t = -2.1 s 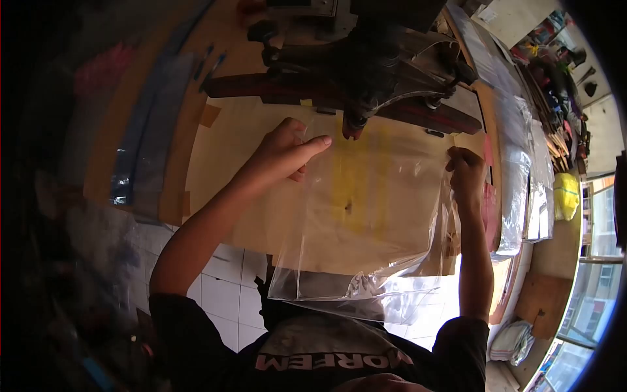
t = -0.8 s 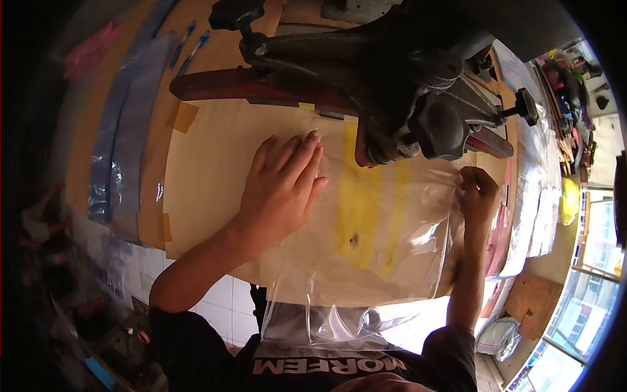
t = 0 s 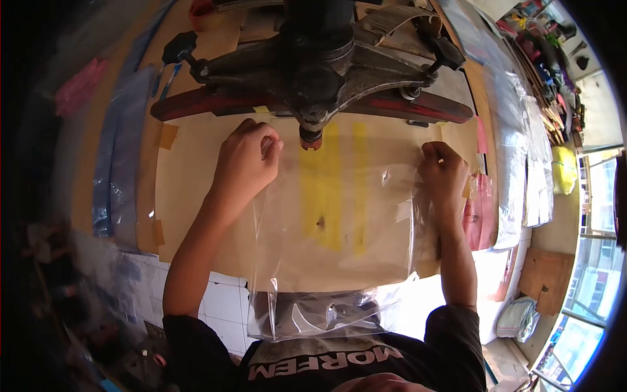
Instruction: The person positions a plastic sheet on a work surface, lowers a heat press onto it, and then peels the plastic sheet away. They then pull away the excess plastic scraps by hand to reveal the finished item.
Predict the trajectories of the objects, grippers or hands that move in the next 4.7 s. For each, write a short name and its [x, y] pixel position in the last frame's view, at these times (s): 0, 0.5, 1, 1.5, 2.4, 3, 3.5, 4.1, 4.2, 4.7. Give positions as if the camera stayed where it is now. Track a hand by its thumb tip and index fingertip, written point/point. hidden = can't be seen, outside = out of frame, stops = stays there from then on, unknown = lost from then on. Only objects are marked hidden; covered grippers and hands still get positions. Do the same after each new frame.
clear plastic bag: [338, 233] [333, 232] [331, 231] [331, 229] [330, 234] [332, 332] outside outside outside outside
left hand: [276, 141]/[274, 138] [271, 137]/[267, 138] [267, 138]/[264, 136] [267, 138]/[259, 130] [266, 141]/[261, 141] [187, 251]/[170, 262] outside [105, 289]/[117, 258] [90, 278]/[98, 250] [71, 264]/[70, 234]
right hand: [429, 145]/[429, 144] [428, 145]/[425, 148] [425, 142]/[423, 147] [425, 146]/[424, 143] [420, 145]/[429, 137] [516, 213]/[494, 207] [592, 317]/[576, 312] unknown

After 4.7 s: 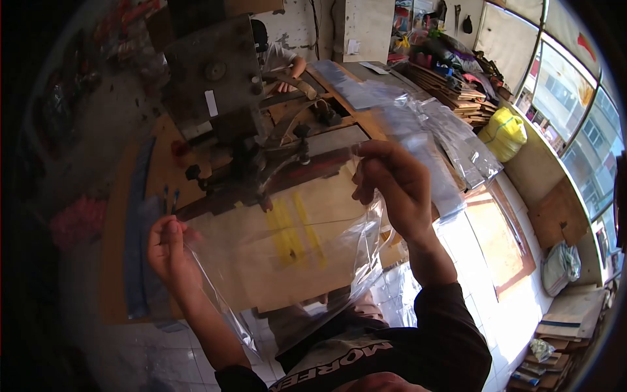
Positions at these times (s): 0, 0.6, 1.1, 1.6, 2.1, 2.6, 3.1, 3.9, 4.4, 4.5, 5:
clear plastic bag: [292, 260] [285, 263] [282, 260] [282, 262] [281, 264] [269, 266] [276, 261] [267, 261] [323, 241] [330, 239] [347, 240]
left hand: [172, 220]/[172, 215] [164, 225]/[161, 220] [161, 225]/[158, 222] [162, 229]/[158, 224] [170, 233]/[176, 216] [167, 227]/[167, 217] [167, 223]/[168, 214] [170, 221]/[180, 214] [239, 181]/[244, 178] [250, 177]/[250, 169] [272, 195]/[262, 172]
right hand: [373, 162]/[356, 150] [368, 151]/[354, 151] [363, 153]/[348, 154] [363, 152]/[346, 157] [366, 149]/[348, 155] [375, 143]/[358, 150] [377, 142]/[357, 152] [393, 139]/[372, 141] [437, 152]/[425, 150] [443, 155]/[431, 153] [455, 160]/[441, 160]

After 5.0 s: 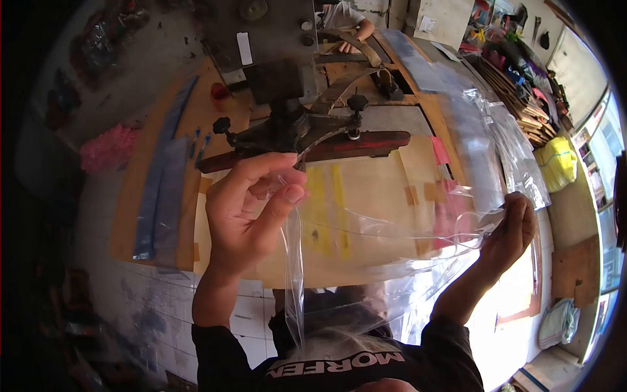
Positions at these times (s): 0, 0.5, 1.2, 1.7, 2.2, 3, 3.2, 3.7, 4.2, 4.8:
clear plastic bag: [377, 265] [383, 286] [371, 365] [336, 328] [313, 257] [322, 257] [317, 256] [289, 252] [339, 303] [456, 353]
left hand: [296, 186]/[289, 152] [278, 205]/[273, 191] [230, 275]/[219, 294] [214, 260]/[205, 250] [225, 155]/[224, 147] [244, 192]/[251, 183] [238, 189]/[245, 186] [203, 178]/[216, 187] [216, 237]/[230, 236] outside
right hand: [526, 198]/[511, 191] [545, 222]/[527, 212] [563, 288]/[546, 273] [546, 250]/[527, 234] [524, 198]/[506, 184] [516, 171]/[497, 171] [508, 165]/[489, 164] [472, 153]/[450, 152] [481, 211]/[472, 208] [541, 277]/[535, 278]

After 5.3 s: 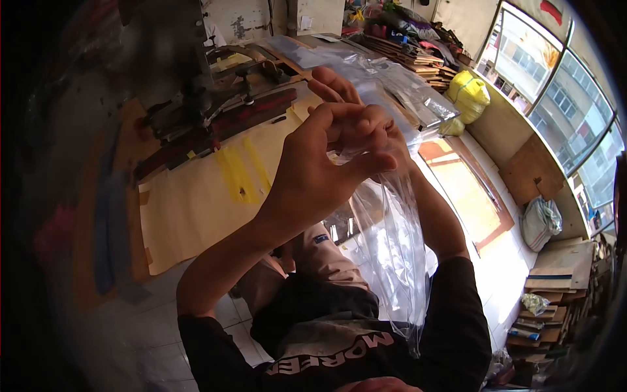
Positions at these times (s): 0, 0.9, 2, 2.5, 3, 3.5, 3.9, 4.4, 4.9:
clear plastic bag: [390, 235] [323, 198] [241, 173] [246, 185] [267, 208] [273, 208] [274, 204] stops
left hand: [389, 161]/[371, 114] [222, 119]/[209, 132] [171, 168]/[169, 174] [157, 181]/[156, 190] [175, 208]/[170, 206] [260, 168]/[259, 151] [262, 162]/[263, 157] [265, 159]/[266, 154] [264, 160]/[267, 152]
right hand: [382, 134]/[362, 121] [469, 140]/[410, 120] [290, 105]/[285, 120] [301, 123]/[301, 135] [324, 135]/[316, 136] [280, 154]/[278, 152] [280, 145]/[275, 143] [280, 145]/[281, 147] [282, 146]/[281, 145]

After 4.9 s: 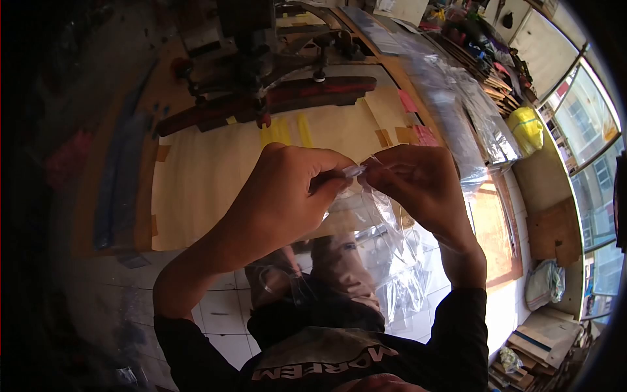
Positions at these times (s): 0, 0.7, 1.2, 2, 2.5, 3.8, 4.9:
clear plastic bag: [338, 245] [335, 243] [334, 243] [343, 224] [331, 235] [315, 202] [315, 210]
left hand: [341, 183]/[346, 170] [348, 177]/[350, 170] [351, 176]/[351, 168] [262, 206]/[264, 198] [218, 173]/[228, 164] [188, 122]/[198, 120] [194, 135]/[202, 128]
right hand: [372, 173]/[368, 166] [367, 169]/[362, 161] [365, 169]/[358, 161] [468, 129]/[460, 124] [494, 115]/[485, 115] [442, 100]/[433, 93] [446, 101]/[441, 93]

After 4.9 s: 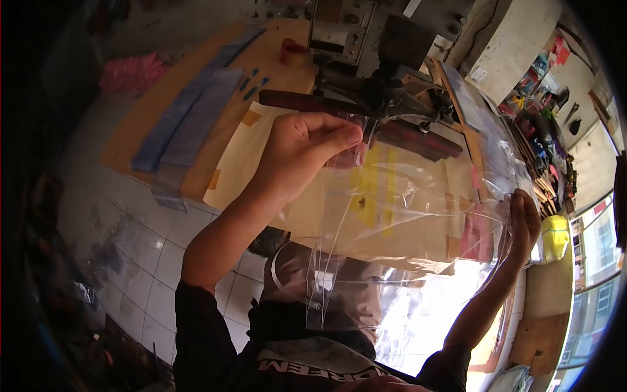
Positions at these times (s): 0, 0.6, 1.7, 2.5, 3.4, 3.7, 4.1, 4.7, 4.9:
clear plastic bag: [402, 240] [398, 238] [397, 232] [397, 231] [404, 225] [421, 237] [426, 232] [419, 238] [412, 241]
left hand: [356, 131]/[359, 128] [358, 130]/[359, 127] [350, 128]/[351, 129] [350, 125]/[353, 125] [327, 118]/[328, 120] [315, 114]/[315, 115] [313, 118]/[314, 117] [319, 124]/[317, 125] [325, 128]/[324, 129]

